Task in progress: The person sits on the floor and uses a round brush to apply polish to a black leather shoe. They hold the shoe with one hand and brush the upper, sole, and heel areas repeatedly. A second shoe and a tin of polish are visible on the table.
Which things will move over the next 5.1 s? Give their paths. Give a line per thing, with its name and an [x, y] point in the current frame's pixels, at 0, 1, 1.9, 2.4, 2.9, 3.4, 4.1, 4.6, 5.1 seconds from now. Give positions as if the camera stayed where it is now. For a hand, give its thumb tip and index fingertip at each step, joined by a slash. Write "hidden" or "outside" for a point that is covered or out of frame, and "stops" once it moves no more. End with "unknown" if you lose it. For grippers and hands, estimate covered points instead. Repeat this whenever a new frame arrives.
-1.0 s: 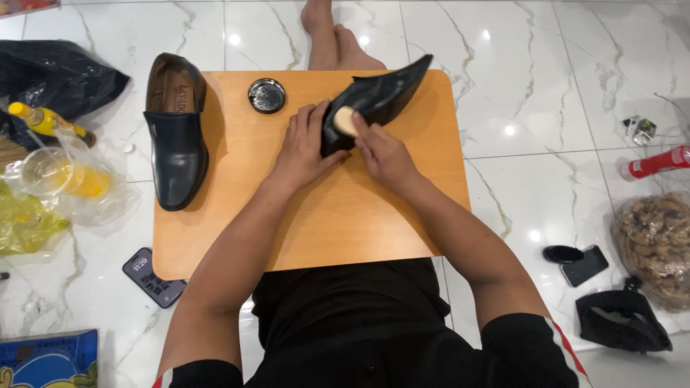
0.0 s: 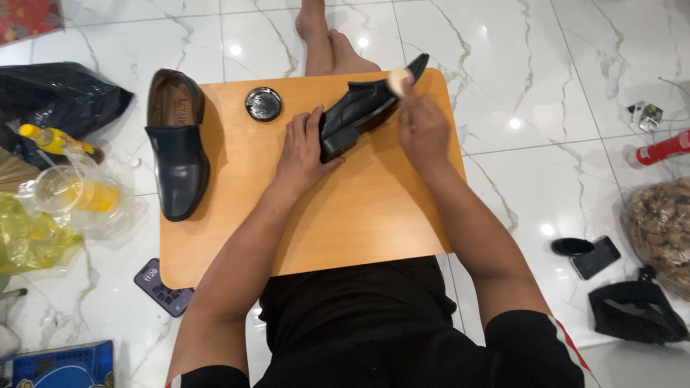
black leather shoe: [367, 106] [377, 107] [369, 114] [362, 109] [356, 100] [367, 103] [376, 113] [378, 114] [385, 113]
round wooden polish brush: [399, 83] [354, 119] [342, 144] [410, 85] [376, 88] [416, 72] [416, 95] [407, 117] [441, 90]
left hand: [338, 161]/[320, 105] [344, 157]/[325, 114] [352, 157]/[320, 115] [342, 152]/[314, 108] [335, 147]/[311, 110] [339, 153]/[319, 111] [340, 150]/[326, 119] [349, 159]/[326, 114] [346, 152]/[337, 112]
right hand: [403, 106]/[401, 79] [366, 141]/[359, 129] [355, 156]/[343, 137] [416, 105]/[421, 78] [390, 116]/[380, 86] [417, 94]/[421, 69] [418, 120]/[416, 119] [412, 135]/[408, 112] [441, 111]/[444, 88]

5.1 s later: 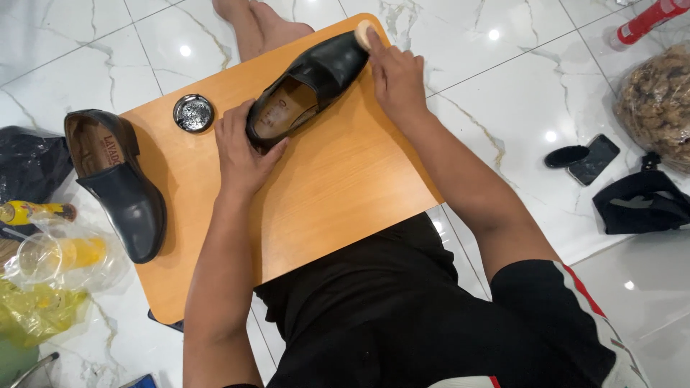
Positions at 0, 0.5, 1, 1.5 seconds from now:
round wooden polish brush: [365, 34] [340, 65] [331, 78] [327, 79]
left hand: [284, 141]/[254, 101] [278, 144]/[252, 103] [276, 133]/[266, 103] [292, 156]/[245, 106]
right hand: [374, 58]/[368, 31] [354, 92]/[343, 79] [344, 99]/[329, 76] [340, 100]/[325, 75]

